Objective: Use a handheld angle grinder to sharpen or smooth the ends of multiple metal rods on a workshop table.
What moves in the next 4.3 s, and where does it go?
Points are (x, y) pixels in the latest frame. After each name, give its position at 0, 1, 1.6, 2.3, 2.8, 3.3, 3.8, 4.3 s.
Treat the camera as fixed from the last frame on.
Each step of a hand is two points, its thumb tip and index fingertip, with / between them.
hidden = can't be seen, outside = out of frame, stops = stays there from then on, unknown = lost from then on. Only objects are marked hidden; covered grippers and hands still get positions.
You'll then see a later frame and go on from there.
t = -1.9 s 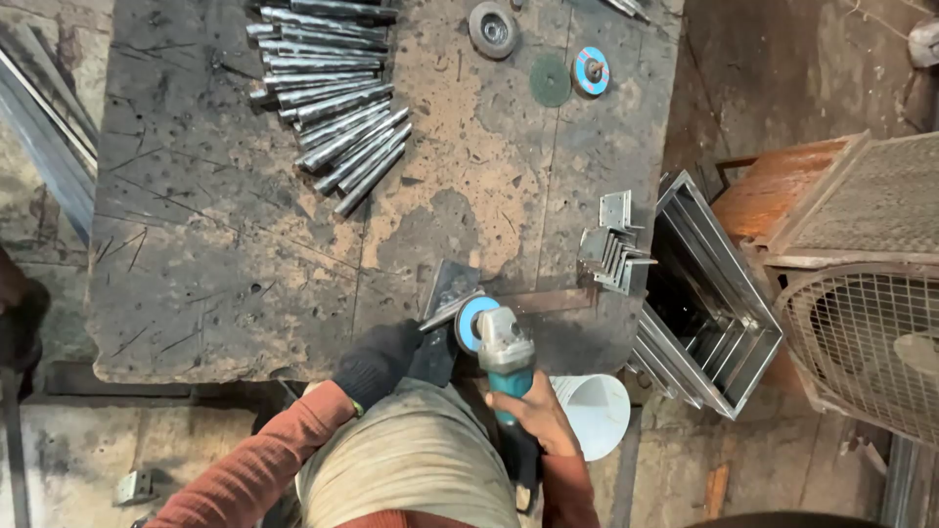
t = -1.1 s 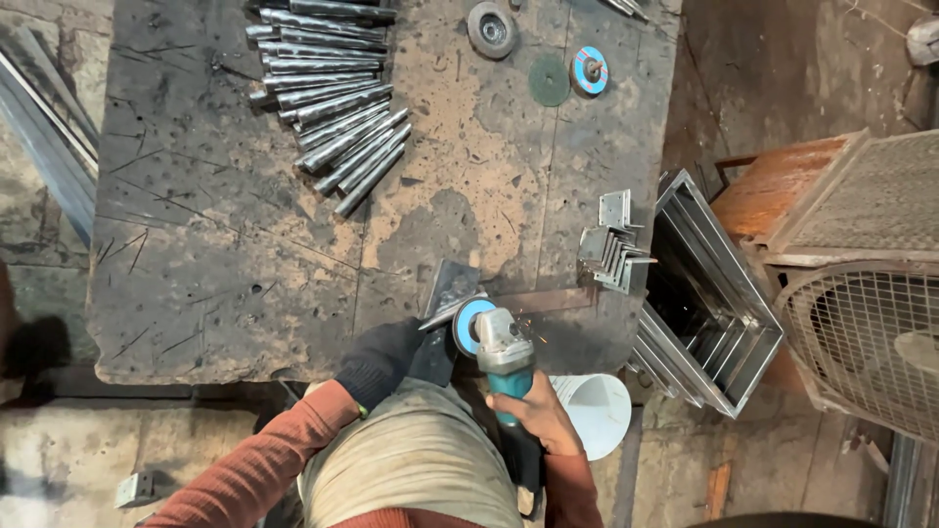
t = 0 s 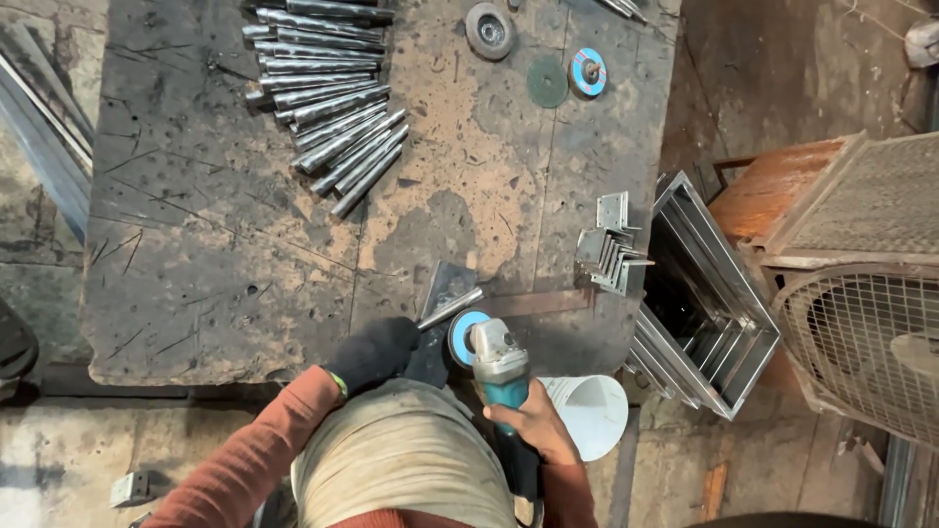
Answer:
teal angle grinder with blue disc: (503, 378) (503, 366) (502, 373) (525, 361) (523, 320) (515, 318) stops
left hand: (410, 348)/(415, 342) (413, 341)/(416, 338) (415, 330)/(418, 348) (416, 317)/(421, 323) (420, 320)/(427, 327) stops
right hand: (490, 411)/(495, 391) (485, 398)/(489, 381) (487, 406)/(490, 388) (503, 389)/(514, 370) (504, 348)/(515, 328) (497, 347)/(519, 319) (490, 347)/(518, 314) (490, 350)/(513, 323)

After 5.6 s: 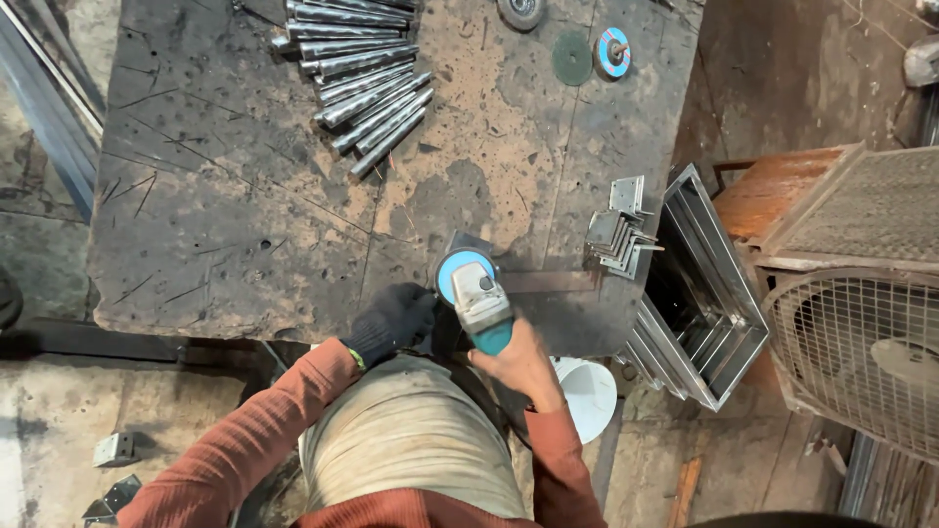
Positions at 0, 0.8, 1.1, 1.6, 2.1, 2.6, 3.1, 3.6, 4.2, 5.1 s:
teal angle grinder with blue disc: (489, 323) (523, 308) (489, 323) (493, 321) (493, 318) (495, 317) (511, 310) (525, 306) (554, 306) (491, 330)
right hand: (473, 352)/(497, 315) (503, 337)/(519, 318) (474, 355)/(495, 313) (479, 352)/(502, 312) (478, 351)/(506, 312) (479, 351)/(506, 313) (493, 343)/(516, 314) (506, 337)/(525, 315) (534, 334)/(560, 310) (477, 362)/(502, 314)

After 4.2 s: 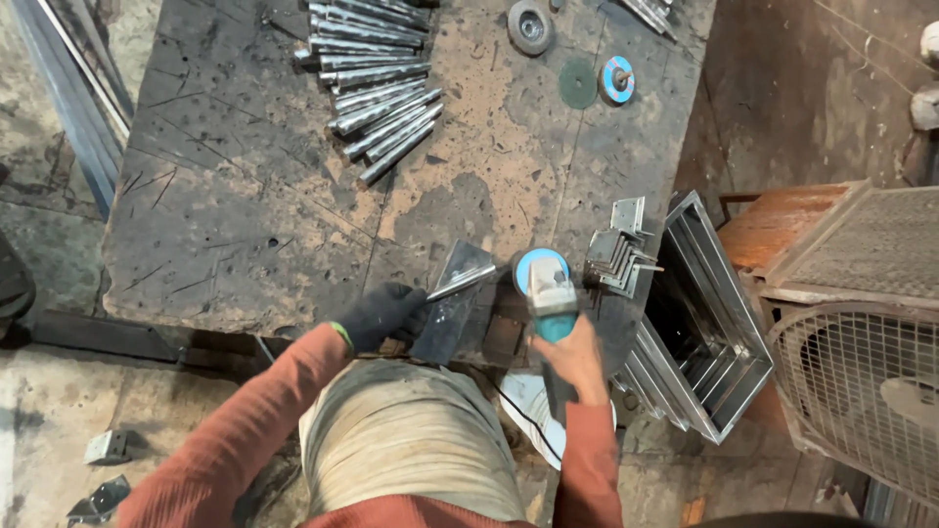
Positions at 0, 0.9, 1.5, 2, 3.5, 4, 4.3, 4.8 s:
teal angle grinder with blue disc: (553, 312) (490, 332) (484, 326) (491, 324) (494, 362) (490, 356) (502, 347) (497, 343)
left hand: (424, 292)/(426, 315) (424, 301)/(426, 303) (429, 308)/(428, 307) (431, 311)/(428, 305) (433, 310)/(426, 303) (431, 315)/(420, 307) (431, 313)/(421, 309) (427, 308)/(419, 313)
right hand: (532, 339)/(559, 317) (474, 362)/(501, 317) (470, 359)/(496, 315) (475, 359)/(496, 327) (478, 395)/(488, 370) (472, 388)/(483, 361) (481, 373)/(492, 353) (477, 373)/(486, 358)

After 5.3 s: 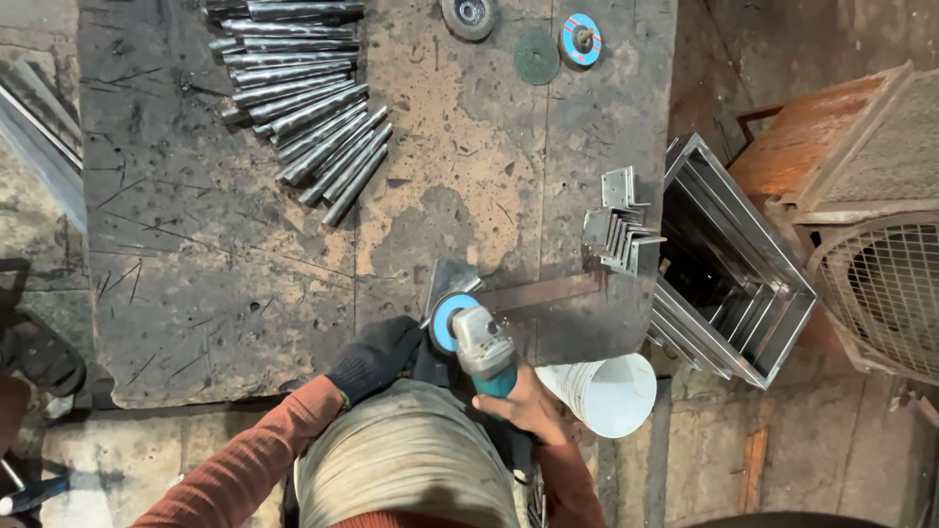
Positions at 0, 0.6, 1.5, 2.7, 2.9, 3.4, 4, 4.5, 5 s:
teal angle grinder with blue disc: (490, 365) (499, 351) (501, 355) (499, 380) (519, 384) (492, 383) (482, 382) (477, 384) (497, 390)
left hand: (419, 334)/(415, 335) (418, 329)/(421, 342) (418, 330)/(422, 349) (407, 328)/(411, 351) (414, 326)/(419, 324) (415, 323)/(417, 306) (413, 325)/(418, 311) (408, 313)/(411, 319) (415, 320)/(418, 303)
right hand: (478, 400)/(484, 360) (485, 389)/(489, 376) (482, 388)/(491, 371) (488, 416)/(492, 379) (501, 420)/(509, 393) (473, 417)/(485, 382) (467, 416)/(477, 382) (462, 416)/(475, 385) (480, 423)/(492, 389)

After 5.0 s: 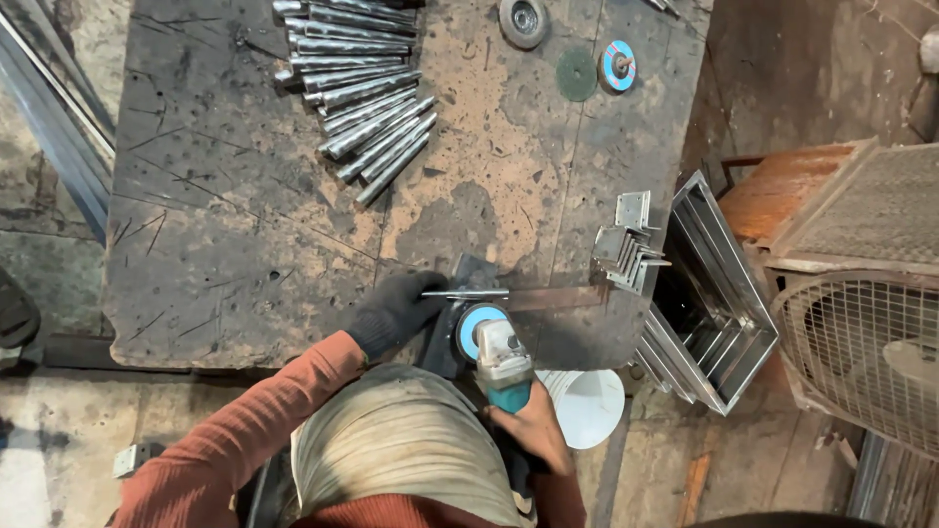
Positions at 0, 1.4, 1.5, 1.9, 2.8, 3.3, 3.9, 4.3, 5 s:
teal angle grinder with blue disc: (508, 378) (492, 363) (498, 369) (504, 355) (494, 351) (514, 364) (497, 360) (497, 360) (500, 348)
left hand: (443, 301)/(444, 285) (430, 281)/(434, 294) (437, 290)/(442, 279) (440, 298)/(443, 283) (433, 287)/(433, 294) (440, 303)/(440, 290) (436, 296)/(439, 291) (429, 283)/(429, 295) (440, 288)/(441, 278)
right hand: (489, 408)/(502, 378) (477, 395)/(489, 366) (483, 400)/(494, 372) (485, 386)/(489, 371) (480, 383)/(489, 359) (496, 395)/(507, 368) (481, 391)/(488, 368) (481, 392)/(493, 371) (483, 379)/(490, 364)

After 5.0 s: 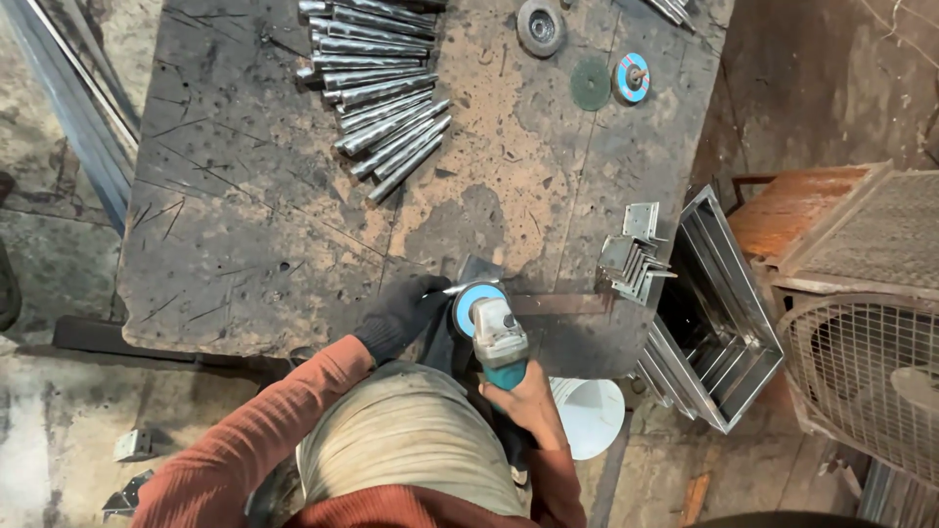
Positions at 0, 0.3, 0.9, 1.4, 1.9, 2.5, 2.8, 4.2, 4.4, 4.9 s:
teal angle grinder with blue disc: (502, 358) (504, 354) (511, 359) (505, 348) (516, 362) (512, 350) (511, 347) (546, 360) (544, 349) (538, 332)
left hand: (444, 296)/(445, 285) (440, 285)/(441, 286) (448, 291)/(451, 277) (440, 284)/(442, 278) (452, 281)/(453, 269) (449, 290)/(449, 280) (436, 302)/(435, 295) (442, 295)/(445, 310) stops
right hand: (484, 388)/(491, 373) (484, 382)/(494, 369) (492, 388)/(499, 373) (486, 376)/(495, 372) (496, 390)/(505, 377) (494, 378)/(504, 370) (492, 373)/(505, 363) (523, 384)/(533, 377) (523, 377)/(533, 363) (521, 362)/(532, 343)

